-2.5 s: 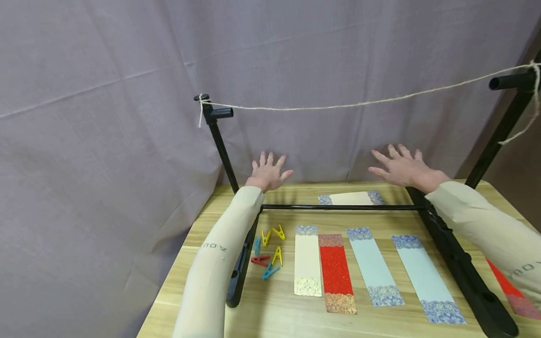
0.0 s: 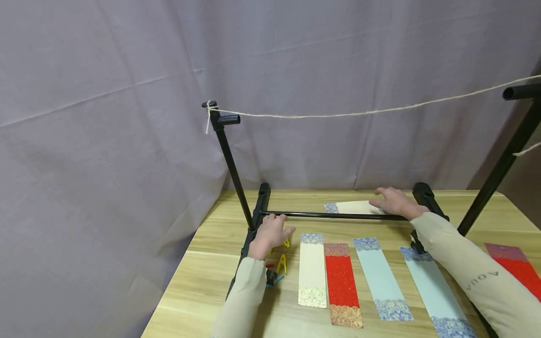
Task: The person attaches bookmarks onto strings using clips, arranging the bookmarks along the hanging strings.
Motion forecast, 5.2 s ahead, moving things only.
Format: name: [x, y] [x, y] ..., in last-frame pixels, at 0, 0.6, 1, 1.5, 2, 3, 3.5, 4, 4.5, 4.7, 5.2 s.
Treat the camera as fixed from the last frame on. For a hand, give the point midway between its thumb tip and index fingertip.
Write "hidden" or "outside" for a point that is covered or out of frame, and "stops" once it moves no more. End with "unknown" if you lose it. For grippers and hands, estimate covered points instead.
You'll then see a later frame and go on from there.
cream bookmark with blue patterned ends: [355, 207] [355, 207] [355, 207] [357, 207] [357, 208] [359, 205] [362, 196] [373, 193] [370, 184] [359, 179] [345, 182]
yellow clothespin: [287, 243] [288, 240] [288, 238] [289, 236] [290, 231] [298, 226] [302, 216] [302, 213] [300, 210] [300, 209] [302, 205]

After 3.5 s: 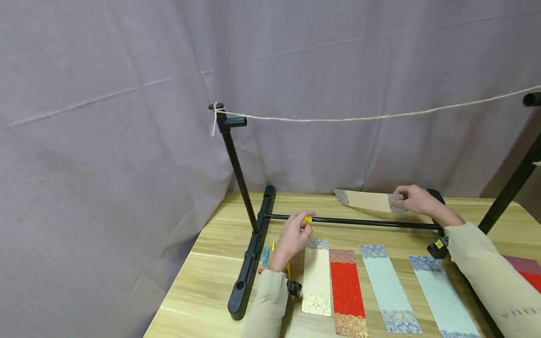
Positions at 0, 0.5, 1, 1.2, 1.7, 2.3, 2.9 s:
cream bookmark with blue patterned ends: [369, 201] [381, 198] [379, 190] [367, 185] [353, 187] [337, 185] [327, 181]
yellow clothespin: [308, 221] [308, 217] [306, 214] [306, 213] [308, 210] [305, 192] [287, 177]
left hand: [322, 219] [322, 215] [318, 209] [317, 208] [319, 208] [316, 193] [300, 179]
right hand: [398, 202] [403, 190] [401, 179] [395, 177] [382, 175] [364, 170] [347, 164]

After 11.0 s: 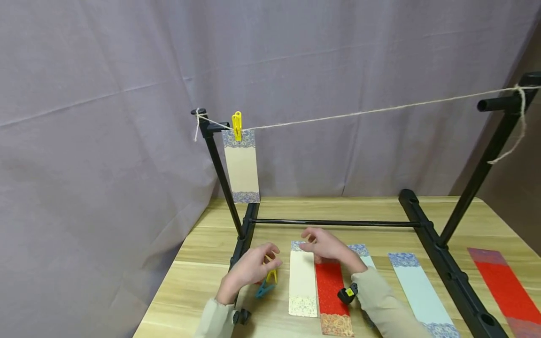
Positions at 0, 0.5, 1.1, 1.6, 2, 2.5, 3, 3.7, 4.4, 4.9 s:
cream bookmark with blue patterned ends: [303, 278] [303, 278] [303, 278] [298, 282] [299, 282] [295, 269] [297, 263] [296, 254] [296, 240] [298, 228]
blue clothespin: [265, 288] hidden hidden [277, 276] [277, 273] [281, 251] [284, 234] [286, 216] [280, 187] [277, 172]
left hand: [290, 257] [289, 283] [281, 284] [288, 279] [295, 268] [299, 242] [297, 225] [295, 212] [289, 185] [286, 169]
right hand: [309, 240] [308, 242] [314, 251] [315, 251] [312, 249] [307, 234] [308, 226] [307, 218] [305, 207] [307, 197]

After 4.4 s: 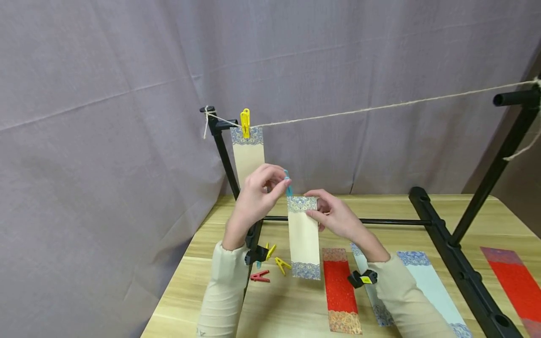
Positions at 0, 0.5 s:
cream bookmark with blue patterned ends: [304, 238] [306, 225]
blue clothespin: [288, 184] [286, 170]
left hand: [297, 183] [294, 166]
right hand: [313, 205] [315, 194]

